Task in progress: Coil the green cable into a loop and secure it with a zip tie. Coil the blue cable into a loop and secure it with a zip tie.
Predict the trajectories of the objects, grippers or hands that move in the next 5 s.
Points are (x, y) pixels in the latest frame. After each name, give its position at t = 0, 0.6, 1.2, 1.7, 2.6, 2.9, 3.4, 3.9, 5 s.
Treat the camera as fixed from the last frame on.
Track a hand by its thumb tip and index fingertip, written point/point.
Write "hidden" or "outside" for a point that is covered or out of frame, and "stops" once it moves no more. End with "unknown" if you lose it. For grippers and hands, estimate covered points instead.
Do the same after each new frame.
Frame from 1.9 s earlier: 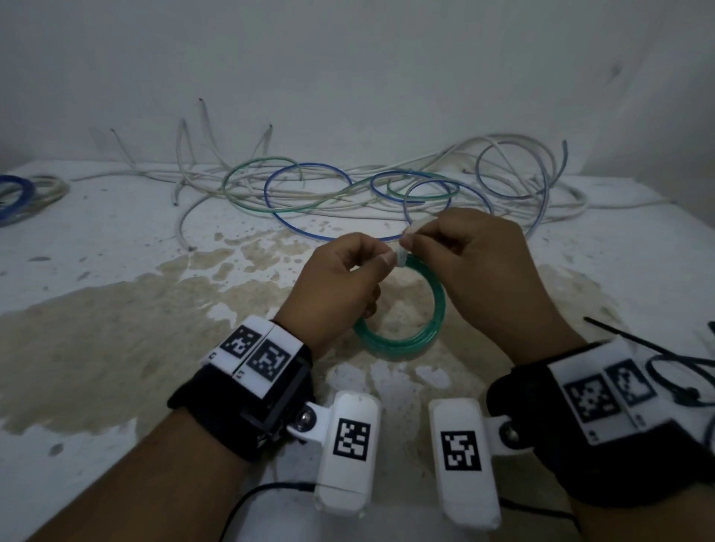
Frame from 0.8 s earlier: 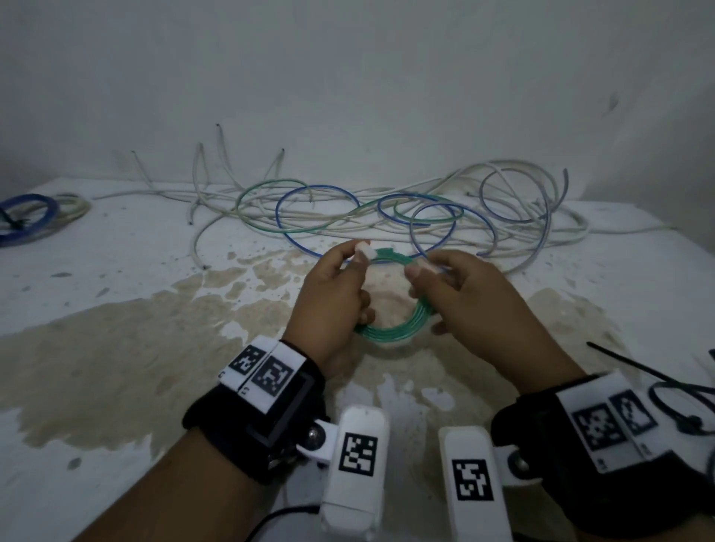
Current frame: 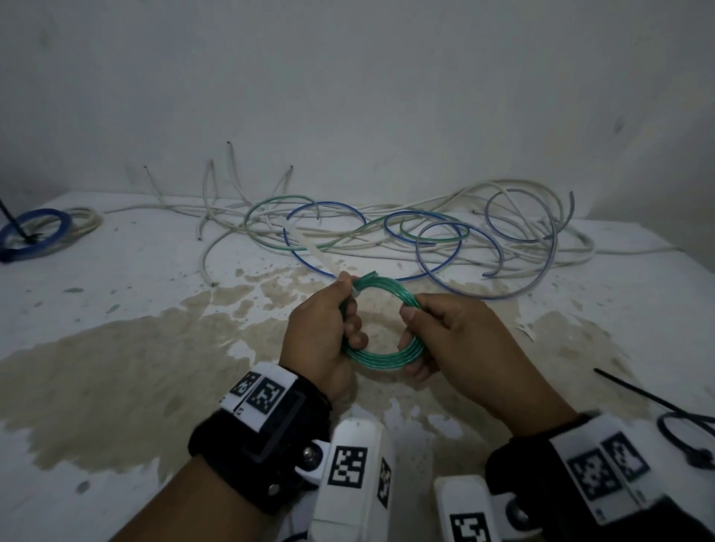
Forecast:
coiled green cable: (383, 322) (407, 308) (392, 313) (306, 285) outside outside (11, 265) outside outside
white zip tie: (326, 264) (370, 269) (322, 266) (235, 265) outside outside outside outside outside
left hand: (345, 279)/(359, 284) (366, 285)/(385, 276) (348, 269)/(361, 293) (213, 290)/(234, 272) outside outside outside outside outside
right hand: (405, 307)/(402, 336) (433, 283)/(431, 318) (408, 280)/(407, 308) (299, 245)/(314, 276) (154, 243)/(149, 265) (170, 246)/(162, 266) (176, 247)/(166, 266) stops

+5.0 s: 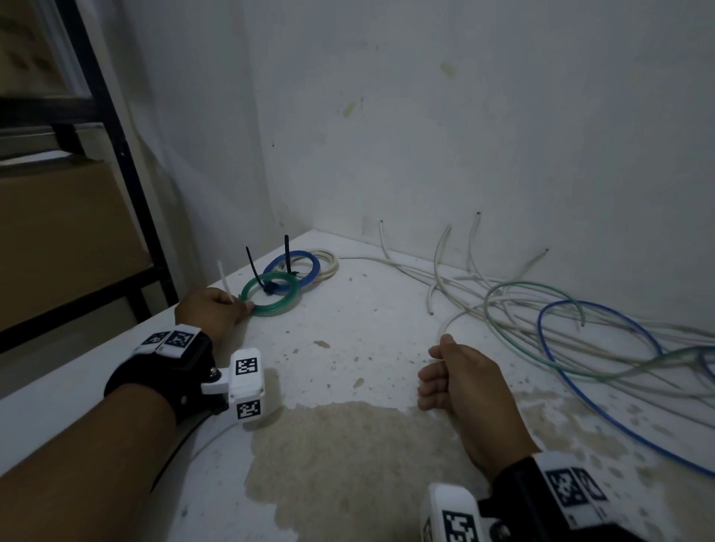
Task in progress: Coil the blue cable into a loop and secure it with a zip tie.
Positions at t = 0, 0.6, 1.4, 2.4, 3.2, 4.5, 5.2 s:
blue cable: (606, 363) (606, 363) (643, 396) (681, 229) outside (662, 362) (635, 252)
left hand: (252, 302)/(241, 310) (261, 289)/(212, 276) (587, 387)/(586, 378) (670, 172)/(643, 229) (531, 116)/(581, 150) outside outside
right hand: (442, 334)/(424, 354) (444, 334)/(428, 353) outside outside unknown

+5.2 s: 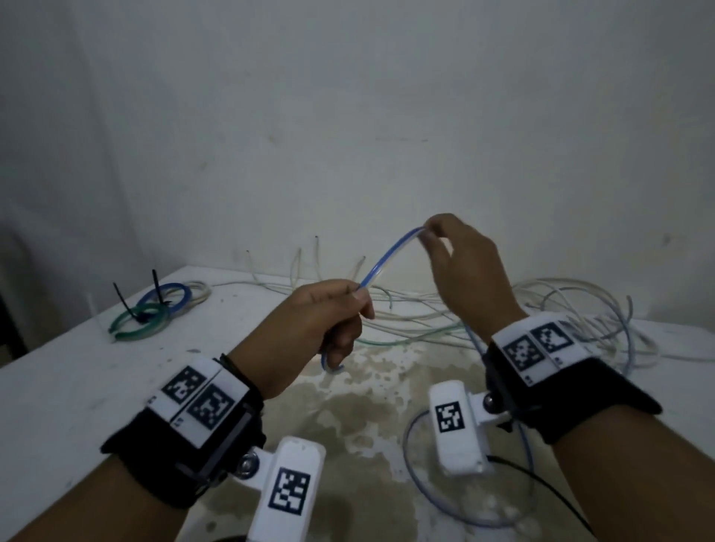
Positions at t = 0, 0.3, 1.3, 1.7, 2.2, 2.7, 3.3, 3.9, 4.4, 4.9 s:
blue cable: (393, 250) (398, 224) (346, 323) (352, 325) (376, 338) (360, 326) (342, 237) (348, 269) (395, 247) (390, 319)
left hand: (374, 294)/(372, 319) (359, 262)/(388, 253) (321, 238)/(341, 247) (348, 271)/(354, 296) (368, 303)/(366, 353) (355, 268)/(362, 311) (275, 211)/(281, 219) (249, 195)/(265, 202) (276, 230)/(287, 239) (319, 254)/(332, 263)
right hand: (427, 230)/(424, 239) (432, 242)/(431, 274) (407, 373)/(403, 364) (403, 354)/(403, 361) (395, 310)/(404, 335) (387, 283)/(371, 282) (402, 305)/(404, 295) (391, 349)/(363, 312) (438, 300)/(421, 313) (378, 328)/(380, 357)

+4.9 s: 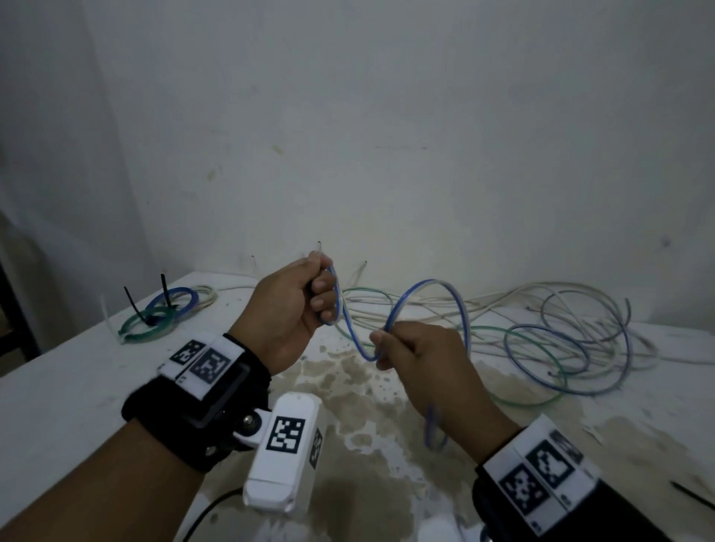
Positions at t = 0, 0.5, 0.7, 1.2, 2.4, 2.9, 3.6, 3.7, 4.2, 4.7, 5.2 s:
blue cable: (385, 318) (370, 316) (384, 306) (389, 320) (448, 294) (501, 296) (517, 298) (509, 299) (484, 319) (456, 328) (449, 339)
left hand: (317, 256)/(330, 265) (346, 277)/(353, 287) (370, 290)/(372, 316) (376, 304)/(396, 327) (416, 288)/(433, 294) (433, 295)/(450, 280) (444, 318)/(445, 328) (430, 314)/(434, 320) (480, 362)/(471, 367) (469, 339)/(477, 335) (457, 320)/(461, 337)
right hand: (375, 327)/(377, 355) (356, 327)/(364, 361) (366, 299)/(369, 331) (392, 268)/(411, 305) (474, 265)/(460, 281) (540, 243)/(516, 260) (575, 270)/(574, 264) (568, 275)/(568, 269) (530, 290)/(543, 286) (465, 309)/(446, 315) (465, 309)/(425, 317)

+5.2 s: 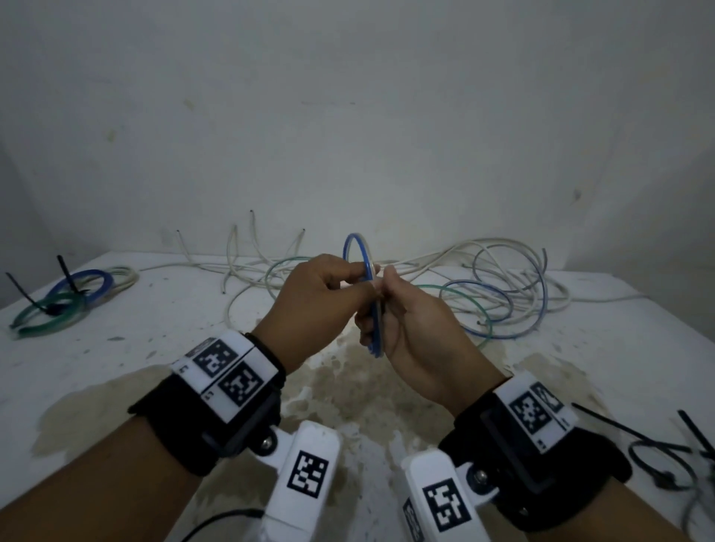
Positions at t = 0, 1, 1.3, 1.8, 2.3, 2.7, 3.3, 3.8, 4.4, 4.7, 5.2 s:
blue cable: (371, 296) (393, 302) (411, 290) (401, 293) (408, 336) (470, 378) (462, 394) (456, 390) (424, 360) (407, 347) (404, 353)
black zip tie: (646, 447) (646, 447) (646, 447) (646, 447) (646, 447) (646, 447) (646, 447) (666, 456) (526, 343) (430, 361) (375, 317)
left hand: (377, 275)/(382, 293) (354, 257)/(382, 263) (362, 261)/(394, 269) (366, 261)/(391, 274) (392, 285)/(413, 300) (448, 325)/(468, 341) (435, 358)/(457, 350) (428, 356)/(447, 349) (390, 330)/(412, 323) (368, 321)/(388, 317) (381, 315)/(392, 325)
right hand: (386, 265)/(347, 276) (419, 265)/(387, 277) (450, 260)/(426, 268) (444, 275)/(418, 276) (433, 293)/(411, 279) (505, 330)/(502, 316) (703, 462)/(698, 458) (687, 474)/(671, 470) (555, 321)/(545, 336) (458, 348)/(453, 361) (406, 337)/(404, 332)

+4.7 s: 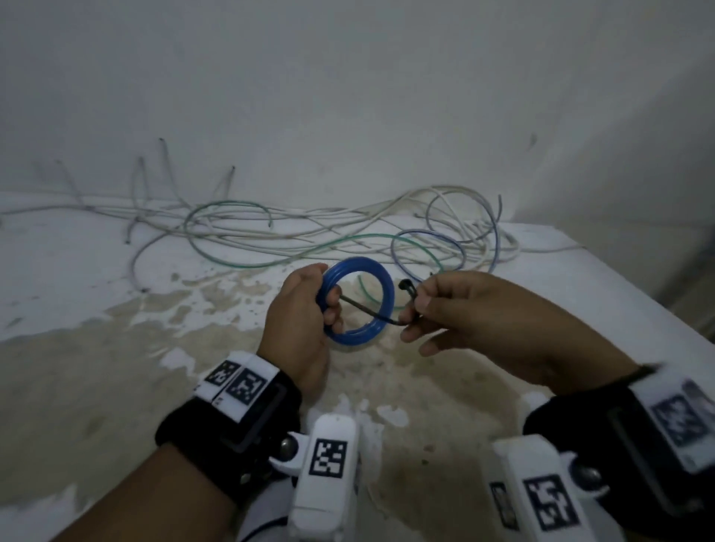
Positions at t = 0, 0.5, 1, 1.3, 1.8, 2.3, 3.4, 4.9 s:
blue cable: (355, 301) (352, 308) (350, 337) (350, 350) (354, 351) (356, 351) (378, 352) (376, 347)
black zip tie: (385, 315) (314, 262) (346, 286) (366, 298) (373, 296) (371, 297) (393, 290) (389, 286)
left hand: (309, 272)/(334, 267) (326, 265)/(338, 275) (336, 274)/(336, 241) (347, 283)/(364, 265) (356, 282)/(373, 275) (359, 282)/(375, 288) (381, 283)/(397, 293) (388, 279)/(395, 271)
right hand: (414, 299)/(409, 314) (354, 289)/(352, 283) (357, 293)/(355, 273) (382, 276)/(373, 252) (386, 274)/(374, 257) (379, 275)/(367, 264) (389, 270)/(390, 295) (387, 271)/(376, 278)

